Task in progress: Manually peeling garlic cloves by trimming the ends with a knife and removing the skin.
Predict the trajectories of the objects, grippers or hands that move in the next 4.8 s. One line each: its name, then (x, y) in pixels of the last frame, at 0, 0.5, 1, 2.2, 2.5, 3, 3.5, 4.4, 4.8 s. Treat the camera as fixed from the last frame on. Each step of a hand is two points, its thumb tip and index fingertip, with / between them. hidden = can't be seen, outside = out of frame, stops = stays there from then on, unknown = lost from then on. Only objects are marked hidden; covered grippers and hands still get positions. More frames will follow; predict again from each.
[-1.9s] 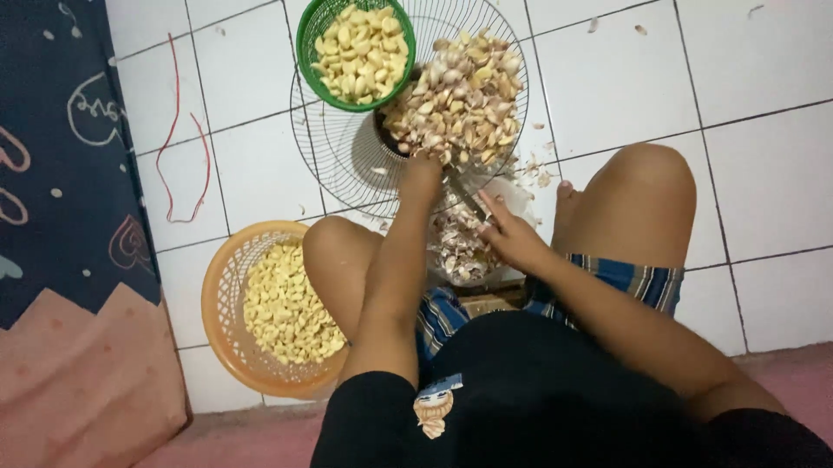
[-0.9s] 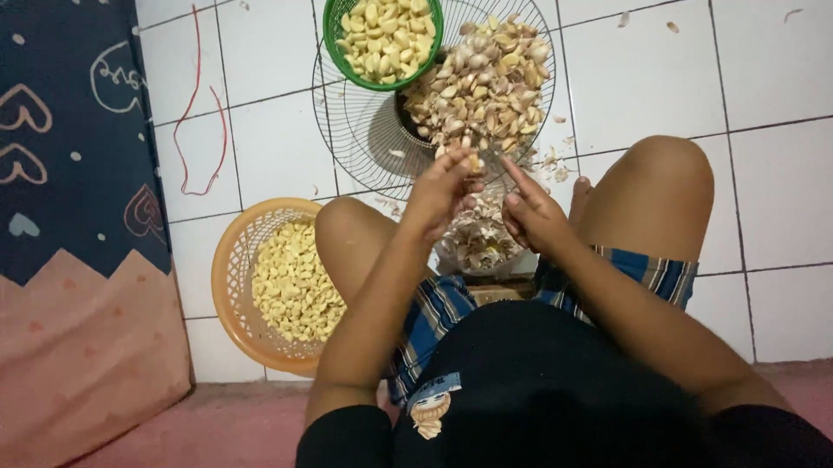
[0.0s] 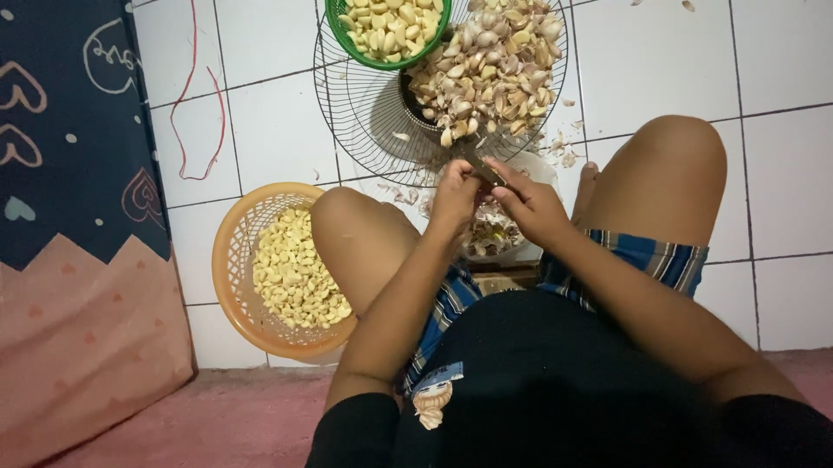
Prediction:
small kitchen knife: (484, 170) (510, 153) (483, 177) (511, 159) (508, 160) (506, 171) (507, 165) (489, 176) (483, 187)
garlic clove: (479, 178) (489, 176) (485, 169) (490, 174) (476, 169) (490, 176) (495, 171) (449, 181) hidden
left hand: (484, 172)/(481, 169) (482, 172)/(486, 161) (485, 170)/(480, 158) (486, 182)/(493, 158) (476, 172)/(477, 157) (491, 183)/(485, 163) (484, 172)/(486, 157) (453, 184)/(453, 178) (357, 52)/(325, 19)
right hand: (494, 192)/(486, 161) (525, 168)/(513, 150) (496, 199)/(495, 156) (531, 168)/(518, 150) (523, 173)/(515, 141) (517, 179)/(502, 160) (523, 175)/(510, 162) (503, 193)/(498, 175) (498, 204)/(489, 174)

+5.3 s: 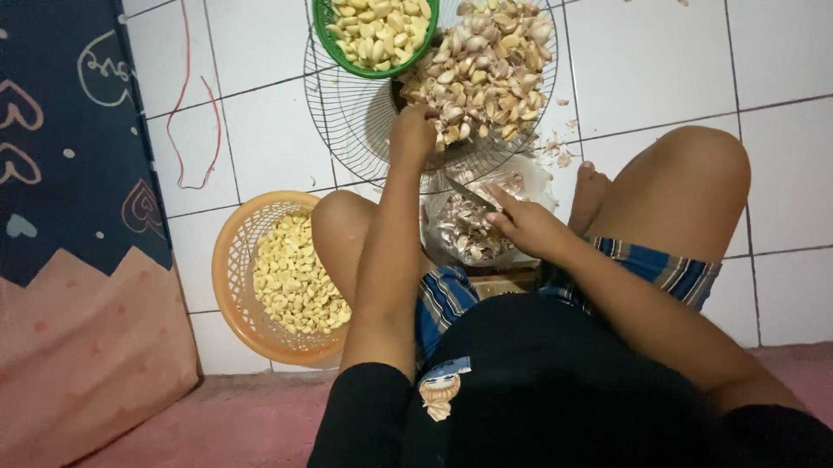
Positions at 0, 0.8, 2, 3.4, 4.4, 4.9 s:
small kitchen knife: (475, 198) (553, 144) (513, 154) (500, 163) (482, 172) (495, 165)
garlic clove: hidden hidden (497, 156) (491, 169) (470, 175) (488, 173)
left hand: (431, 122)/(439, 115) (485, 106)/(486, 98) (502, 170)/(496, 146) (482, 167)/(487, 166) (482, 179)/(476, 162) (487, 172)/(482, 169)
right hand: (491, 217)/(490, 187) (554, 166)/(560, 138) (518, 178)/(520, 135) (519, 177)/(504, 165) (498, 197)/(489, 164) (516, 179)/(502, 161)

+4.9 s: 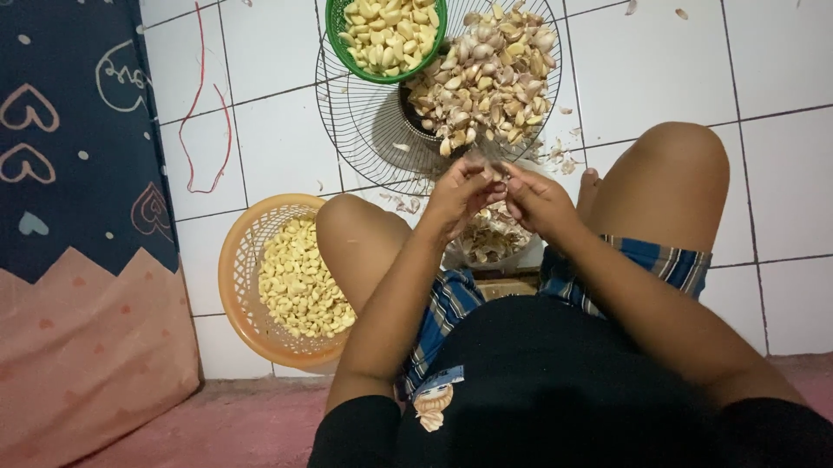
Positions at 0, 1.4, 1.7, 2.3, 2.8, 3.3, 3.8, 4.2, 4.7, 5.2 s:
small kitchen knife: (496, 165) (502, 170) (515, 158) (503, 163) (500, 178) (496, 186) (511, 160) (487, 186) (485, 191) (542, 155)
garlic clove: (489, 173) (492, 176) (495, 177) (461, 163) (469, 161) (482, 173) (481, 167) hidden hidden hidden
left hand: (489, 171)/(483, 169) (495, 186)/(480, 156) (491, 184)/(480, 154) (452, 157)/(469, 155) (465, 165)/(470, 143) (480, 180)/(476, 170) (474, 170)/(480, 162) (383, 101)/(360, 87) (440, 128)/(442, 118) (441, 132)/(445, 126)
right hand: (516, 178)/(503, 161) (515, 179)/(501, 165) (526, 174)/(512, 161) (518, 181)/(507, 159) (510, 195)/(507, 153) (506, 203)/(494, 165) (523, 183)/(516, 149) (506, 201)/(491, 179) (502, 210)/(492, 186) (550, 178)/(551, 150)

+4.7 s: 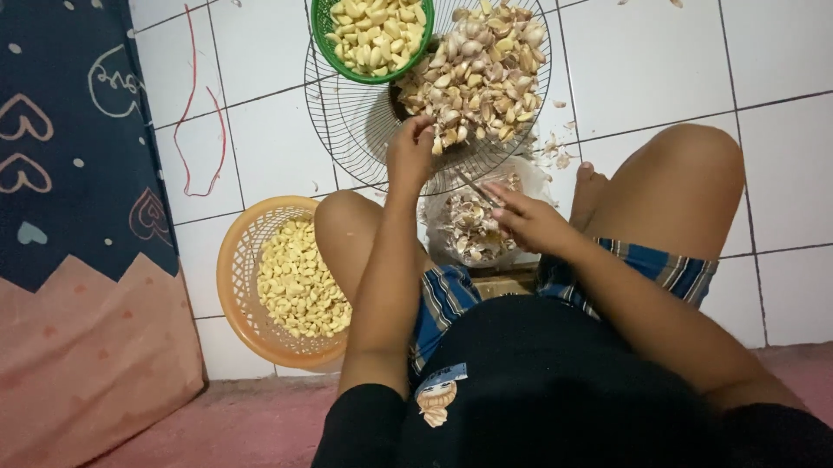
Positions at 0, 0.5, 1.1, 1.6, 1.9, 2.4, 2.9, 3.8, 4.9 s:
small kitchen knife: (479, 191) (535, 153) (548, 136) (550, 136) (545, 141) (510, 163) (509, 163) (474, 180) (476, 187)
garlic clove: hidden hidden hidden hidden hidden hidden (485, 149) (474, 176) (443, 189)
left hand: (431, 129)/(433, 119) (433, 133)/(438, 126) (488, 162)/(505, 143) (475, 139)/(478, 136) (486, 144)/(490, 132) (490, 135)/(489, 129) (491, 164)/(488, 151) (475, 189)/(470, 186) (446, 196)/(447, 181)
right hand: (497, 209)/(487, 186) (543, 176)/(544, 147) (548, 175)/(550, 147) (550, 174)/(552, 146) (547, 174)/(549, 147) (526, 188)/(520, 163) (512, 187)/(515, 143) (493, 203)/(483, 170) (496, 202)/(480, 181)

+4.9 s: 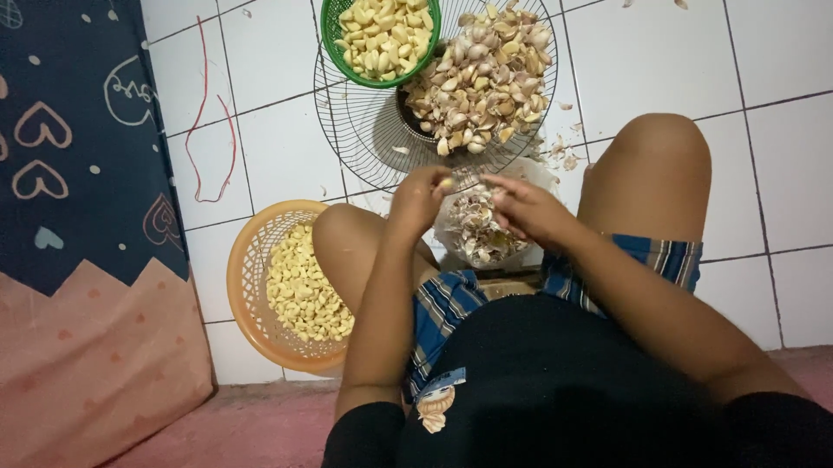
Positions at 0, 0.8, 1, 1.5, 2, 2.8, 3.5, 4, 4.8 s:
small kitchen knife: (479, 181) (499, 166) (516, 145) (500, 153) (498, 159) (514, 146) (493, 163) (490, 152) (494, 161)
garlic clove: hidden hidden hidden hidden hidden (449, 92) (481, 160) stops
left hand: (449, 190)/(450, 175) (418, 121)/(420, 114) (437, 131)/(437, 129) (442, 142)/(438, 136) (437, 135)/(438, 133) (422, 100)/(434, 92) (484, 171)/(475, 151) (489, 171)/(480, 155) (484, 174)/(478, 159)
right hand: (498, 195)/(483, 175) (512, 175)/(504, 156) (534, 159)/(525, 139) (521, 168)/(516, 146) (517, 172)/(511, 151) (525, 161)/(511, 145) (508, 178)/(496, 149) stops

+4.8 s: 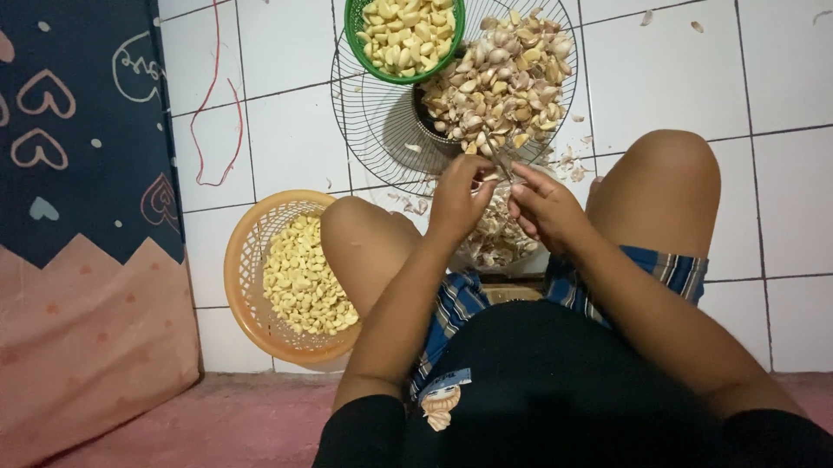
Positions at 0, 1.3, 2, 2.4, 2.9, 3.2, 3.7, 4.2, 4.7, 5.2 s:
small kitchen knife: (505, 172) (484, 218) (501, 208) (537, 176) (548, 151) (551, 150) (499, 175) (499, 177) (507, 173) (512, 159)
garlic clove: hidden hidden hidden hidden hidden (519, 133) (487, 165) (487, 177) (490, 180) (494, 174)
left hand: (495, 184)/(490, 168) (393, 119)/(394, 109) (470, 119)/(477, 113) (491, 126)/(488, 116) (505, 135)/(503, 115) (522, 147)/(515, 123) (487, 175)/(482, 156) (490, 187)/(482, 166) (491, 192)/(487, 169) (492, 178)/(479, 171)
right hand: (519, 187)/(514, 160) (506, 231)/(496, 205) (517, 227)/(503, 197) (543, 200)/(550, 173) (557, 177)/(563, 148) (553, 170)/(557, 132) (515, 198)/(505, 159) (516, 198)/(502, 168) (528, 190)/(513, 166) (520, 180)/(515, 154)

